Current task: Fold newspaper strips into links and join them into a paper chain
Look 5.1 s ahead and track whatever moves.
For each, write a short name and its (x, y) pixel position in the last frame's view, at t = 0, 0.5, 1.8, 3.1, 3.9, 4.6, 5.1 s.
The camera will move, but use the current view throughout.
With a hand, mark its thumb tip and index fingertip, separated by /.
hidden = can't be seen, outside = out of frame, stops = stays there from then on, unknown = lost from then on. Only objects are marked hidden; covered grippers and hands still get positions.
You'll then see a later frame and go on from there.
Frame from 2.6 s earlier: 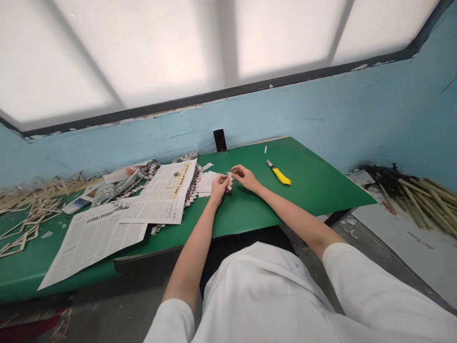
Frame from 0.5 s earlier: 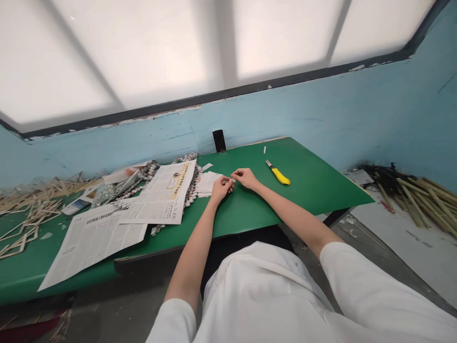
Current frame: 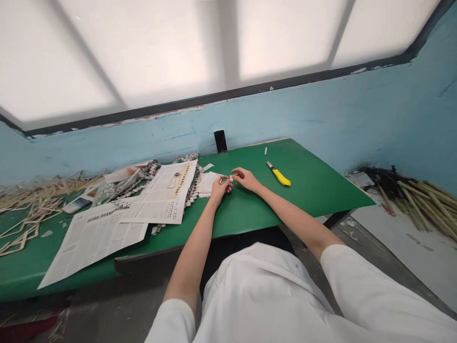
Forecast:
small newspaper piece: (207, 183) (207, 183) (207, 183) (211, 178) (222, 176) (232, 174) (231, 174)
left hand: (233, 178)/(229, 179) (231, 178)/(227, 180) (226, 177)/(224, 175) (219, 181)/(216, 185) unknown

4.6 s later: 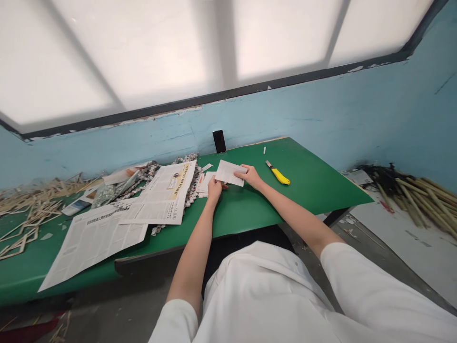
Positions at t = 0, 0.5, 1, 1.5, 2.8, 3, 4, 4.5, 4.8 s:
small newspaper piece: (231, 173) (230, 173) (233, 177) (233, 178) (232, 182) stops
left hand: (221, 175)/(223, 175) (229, 177)/(227, 175) (224, 181)/(224, 181) (235, 181)/(232, 178) (237, 184)/(233, 180) (237, 184)/(233, 180) (232, 177)/(234, 180) stops

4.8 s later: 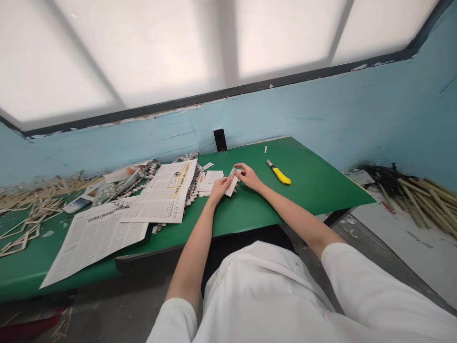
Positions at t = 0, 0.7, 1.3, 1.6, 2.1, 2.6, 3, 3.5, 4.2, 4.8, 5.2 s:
small newspaper piece: (232, 182) (232, 185) (236, 180) (237, 177) (233, 175) (232, 172) (231, 174) (231, 181) stops
left hand: (233, 178)/(235, 179) (234, 179)/(236, 182) (235, 179)/(237, 183) (234, 177)/(235, 182) (224, 172)/(225, 177) (228, 175)/(225, 174) (226, 176)/(225, 174) (229, 175)/(233, 176) (235, 178)/(233, 182) stops
right hand: (234, 173)/(233, 168) (231, 178)/(231, 179) (238, 168)/(238, 169) (241, 164)/(241, 165) (239, 166)/(240, 168) (238, 166)/(239, 170) (240, 169)/(238, 169) (240, 174)/(239, 175) (234, 170)/(236, 178) (233, 173)/(235, 181) (232, 174)/(235, 182)

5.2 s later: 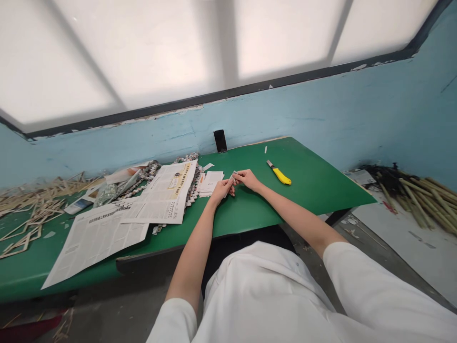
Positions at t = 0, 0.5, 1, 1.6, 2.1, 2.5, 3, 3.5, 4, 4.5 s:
small newspaper piece: (231, 181) (237, 174) (237, 172) (236, 176) (233, 174) (233, 175) (233, 181) stops
left hand: (235, 178)/(235, 185) (235, 178)/(233, 186) (235, 178)/(233, 187) (236, 178)/(235, 187) (230, 175)/(231, 173) (226, 178)/(232, 175) (236, 180)/(238, 184) stops
right hand: (232, 175)/(235, 182) (239, 167)/(244, 175) (230, 178)/(232, 181) (239, 166)/(241, 172) (240, 167)/(239, 168) (244, 169)/(242, 168) (238, 174)/(235, 175) (235, 171)/(231, 176) stops

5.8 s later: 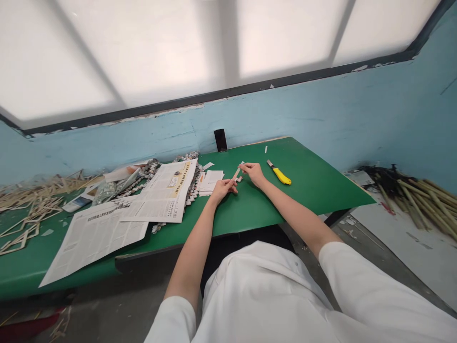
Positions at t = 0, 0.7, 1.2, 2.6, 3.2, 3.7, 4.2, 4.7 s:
small newspaper piece: (237, 172) (236, 171) (231, 179) (233, 178) (233, 178) (227, 178) stops
left hand: (236, 180)/(236, 185) (235, 179)/(235, 185) (233, 181)/(236, 186) (235, 178)/(234, 185) (235, 178)/(235, 185) (225, 172)/(226, 179) (231, 177)/(229, 181) (228, 171)/(229, 179)
right hand: (239, 166)/(239, 170) (232, 173)/(232, 178) (236, 179)/(226, 178) (233, 175)/(233, 179) (233, 171)/(238, 180) (231, 177)/(234, 184) stops

